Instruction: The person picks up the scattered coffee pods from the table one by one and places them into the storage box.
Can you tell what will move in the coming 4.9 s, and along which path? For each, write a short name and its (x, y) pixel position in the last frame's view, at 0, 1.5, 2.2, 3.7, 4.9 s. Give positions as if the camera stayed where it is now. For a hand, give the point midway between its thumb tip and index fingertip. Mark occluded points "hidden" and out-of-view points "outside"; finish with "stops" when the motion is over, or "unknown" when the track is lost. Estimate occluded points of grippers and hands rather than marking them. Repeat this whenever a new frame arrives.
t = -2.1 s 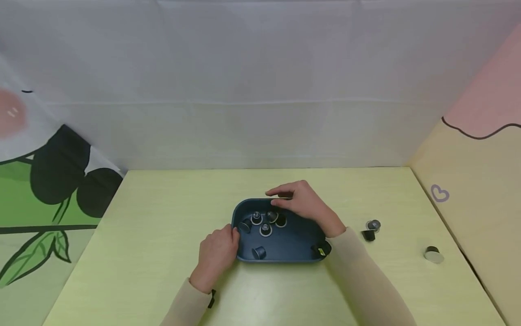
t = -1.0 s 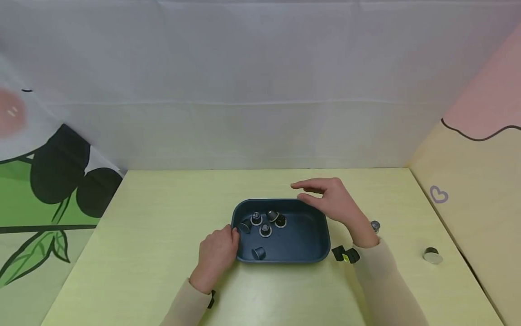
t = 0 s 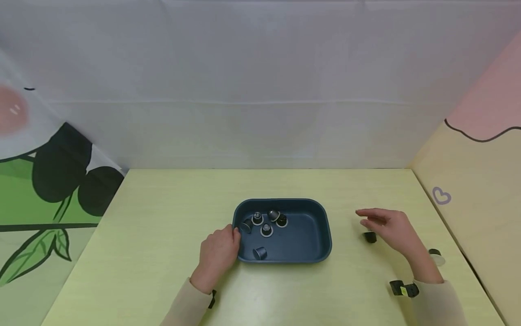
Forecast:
black coffee pod: (370, 237) (372, 241) (372, 241) (374, 235) (350, 226)
right hand: (351, 217) (359, 240) (360, 241) (362, 235) (340, 227)

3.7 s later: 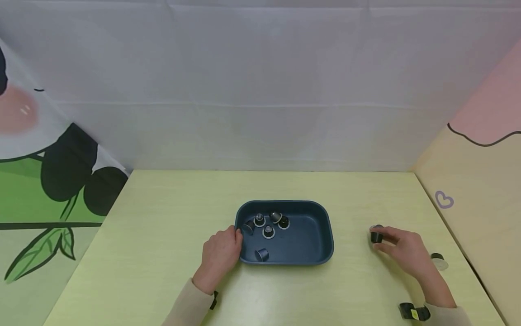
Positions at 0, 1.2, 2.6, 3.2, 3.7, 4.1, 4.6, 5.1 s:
black coffee pod: (376, 237) (352, 228) (307, 208) (291, 196) (279, 192) (273, 197) (266, 210) (267, 215)
right hand: (364, 237) (342, 229) (297, 210) (281, 198) (269, 194) (263, 199) (257, 211) (258, 216)

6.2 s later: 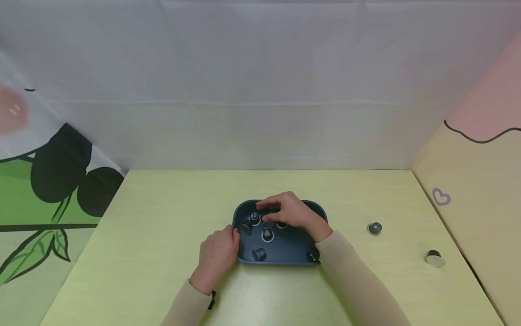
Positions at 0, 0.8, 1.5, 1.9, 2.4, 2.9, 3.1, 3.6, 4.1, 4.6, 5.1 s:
blue-grey coffee pod: (374, 229) (374, 229) (374, 229) (374, 229) (374, 229) (374, 229) (374, 229) (376, 228) (375, 227) (375, 227) (362, 221)
right hand: (253, 212) (254, 200) (285, 191) (312, 195) (346, 205) (366, 215) (367, 218) (366, 225) (366, 227) (364, 226) (353, 221)

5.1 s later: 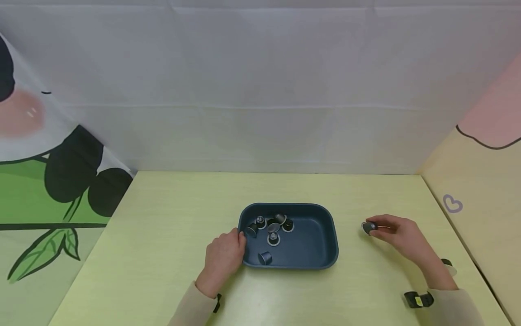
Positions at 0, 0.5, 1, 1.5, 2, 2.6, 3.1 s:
blue-grey coffee pod: (370, 227) (359, 228) (339, 234) (321, 228) (304, 216) (284, 201) hidden
right hand: (361, 227) (351, 228) (331, 235) (313, 228) (295, 216) (276, 200) unknown

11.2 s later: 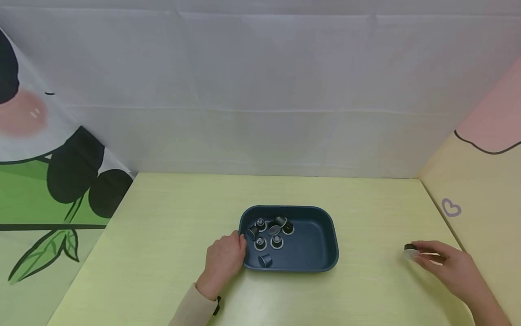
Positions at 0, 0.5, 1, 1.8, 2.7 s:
black coffee pod with silver lid: (411, 252) (380, 245) (358, 238) (318, 219) (288, 200)
right hand: (404, 250) (373, 245) (350, 238) (309, 218) (280, 198)

